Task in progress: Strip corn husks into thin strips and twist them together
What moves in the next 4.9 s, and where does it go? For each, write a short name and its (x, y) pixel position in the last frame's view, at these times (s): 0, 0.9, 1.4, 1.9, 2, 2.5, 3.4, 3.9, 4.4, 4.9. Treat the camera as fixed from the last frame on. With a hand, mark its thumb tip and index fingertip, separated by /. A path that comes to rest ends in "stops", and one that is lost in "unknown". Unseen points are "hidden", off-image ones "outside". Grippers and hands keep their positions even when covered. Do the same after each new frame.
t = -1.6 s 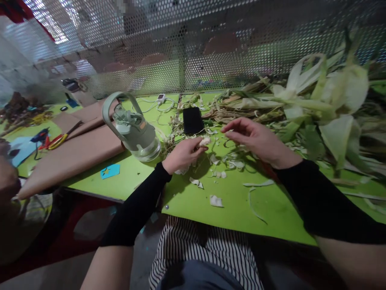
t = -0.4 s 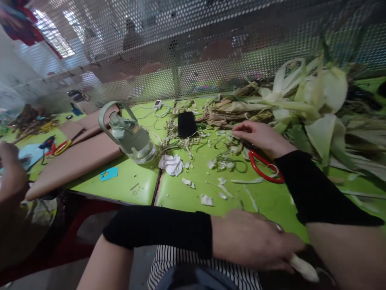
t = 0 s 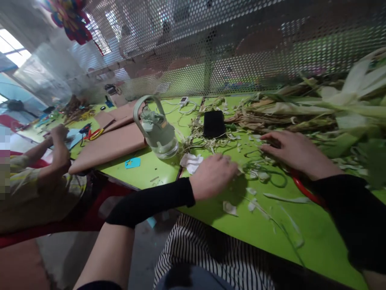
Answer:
crumpled white tissue: (192, 164) (192, 164) (192, 164) (192, 164) (192, 164) (192, 164) (192, 164) (192, 164) (192, 164) (173, 151)
curled corn husk scrap: hidden hidden (198, 121) (218, 134) (219, 132) hidden hidden hidden hidden hidden
left hand: (230, 173)/(231, 171) (205, 137)/(210, 136) (193, 132)/(199, 132) (213, 132)/(217, 132) (214, 133)/(219, 132) (246, 113)/(246, 111) (221, 108)/(223, 112) (211, 153)/(211, 144) (209, 185)/(217, 177) (169, 152)/(174, 148)
right hand: (258, 144)/(259, 141) (257, 144)/(258, 144) (256, 144)/(256, 143) (257, 142)/(257, 143) (257, 139)/(258, 140) (250, 141)/(247, 138) (263, 140)/(261, 141) (258, 138)/(261, 141) (247, 141)/(254, 146) (246, 143)/(252, 147)

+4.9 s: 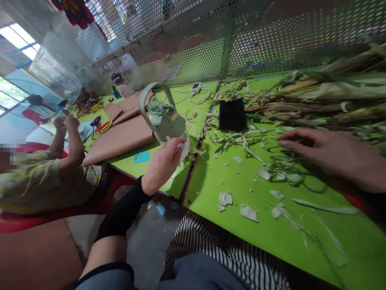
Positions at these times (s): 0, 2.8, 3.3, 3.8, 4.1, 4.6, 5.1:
crumpled white tissue: (184, 149) (206, 172) stops
knotted corn husk strips: hidden hidden (348, 155) (341, 166) (305, 169) (294, 189) (350, 185)
right hand: (274, 139)/(279, 142) (292, 105)/(292, 105) (341, 138)/(350, 148) (345, 160)/(353, 144) (314, 162)/(316, 155) (294, 193)/(311, 180) outside

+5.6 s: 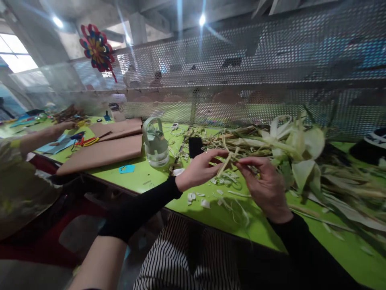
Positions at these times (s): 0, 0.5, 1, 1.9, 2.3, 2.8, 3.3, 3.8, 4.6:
knotted corn husk strips: (230, 157) (223, 168) (217, 165) (221, 167) (224, 170) (221, 168) stops
left hand: (229, 163)/(231, 157) (224, 169)/(220, 173) (216, 172)/(214, 172) (223, 164)/(219, 175) (224, 169)/(217, 182) (224, 167)/(222, 177) (226, 167)/(221, 171) (224, 163)/(218, 170) (218, 172)/(225, 171)
right hand: (238, 164)/(238, 162) (227, 168)/(226, 176) (219, 167)/(219, 175) (222, 164)/(224, 175) (228, 169)/(234, 184) (233, 164)/(232, 169) (222, 169)/(222, 177) (221, 171)/(226, 183) (221, 173)/(220, 177)

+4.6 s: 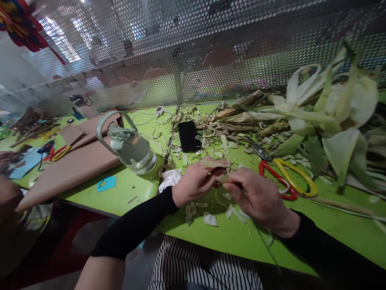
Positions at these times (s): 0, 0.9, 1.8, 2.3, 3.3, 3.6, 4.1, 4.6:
knotted corn husk strips: (226, 168) (227, 162) (227, 176) (222, 174) (233, 184) (235, 184) (218, 176) (240, 205)
left hand: (221, 174)/(230, 170) (227, 162)/(234, 167) (241, 179)/(227, 185) (234, 180)/(230, 180) (229, 190)/(234, 198) (237, 192)/(229, 200) (227, 181)/(228, 181) (229, 205)/(242, 212)
right hand: (225, 183)/(225, 187) (251, 153)/(241, 155) (227, 164)/(229, 162) (221, 167)/(221, 167) (234, 165)/(244, 179) (233, 166)/(244, 179) (218, 181)/(215, 169) (221, 182)/(227, 189)

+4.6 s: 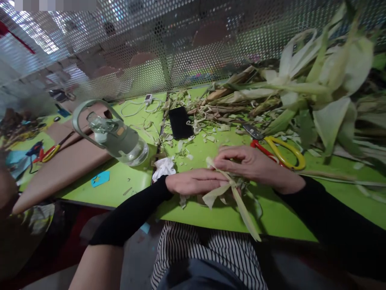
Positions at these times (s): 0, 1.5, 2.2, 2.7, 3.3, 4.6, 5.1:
knotted corn husk strips: (232, 184) (232, 178) (214, 146) (212, 145) (209, 146) (214, 149) (215, 149)
left hand: (222, 185)/(234, 191) (230, 183)/(226, 185) (215, 150)/(218, 151) (217, 151)/(213, 150) (215, 146)/(207, 147) (213, 146)/(205, 160) (221, 155)/(208, 160)
right hand: (211, 163)/(219, 171) (211, 153)/(234, 167) (218, 151)/(216, 147) (215, 152)/(215, 156) (216, 159)/(207, 154) (217, 147)/(216, 147) (212, 146)/(218, 147)

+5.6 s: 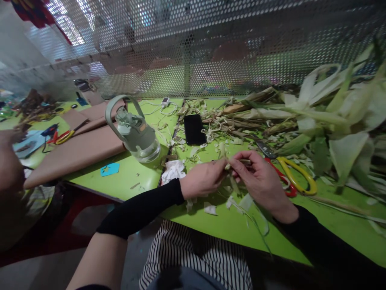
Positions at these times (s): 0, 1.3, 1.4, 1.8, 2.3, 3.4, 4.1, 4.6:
left hand: (226, 173)/(224, 171) (223, 163)/(217, 170) (224, 164)/(218, 169) (229, 167)/(224, 171) (224, 162)/(213, 171) (237, 165)/(222, 179) (238, 171)/(223, 182) (238, 171)/(230, 182)
right hand: (225, 161)/(231, 161) (227, 167)/(226, 167) (228, 160)/(228, 163) (226, 161)/(226, 163) (234, 167)/(230, 167) (235, 163)/(231, 164) (232, 165)/(220, 158) (235, 166)/(225, 162)

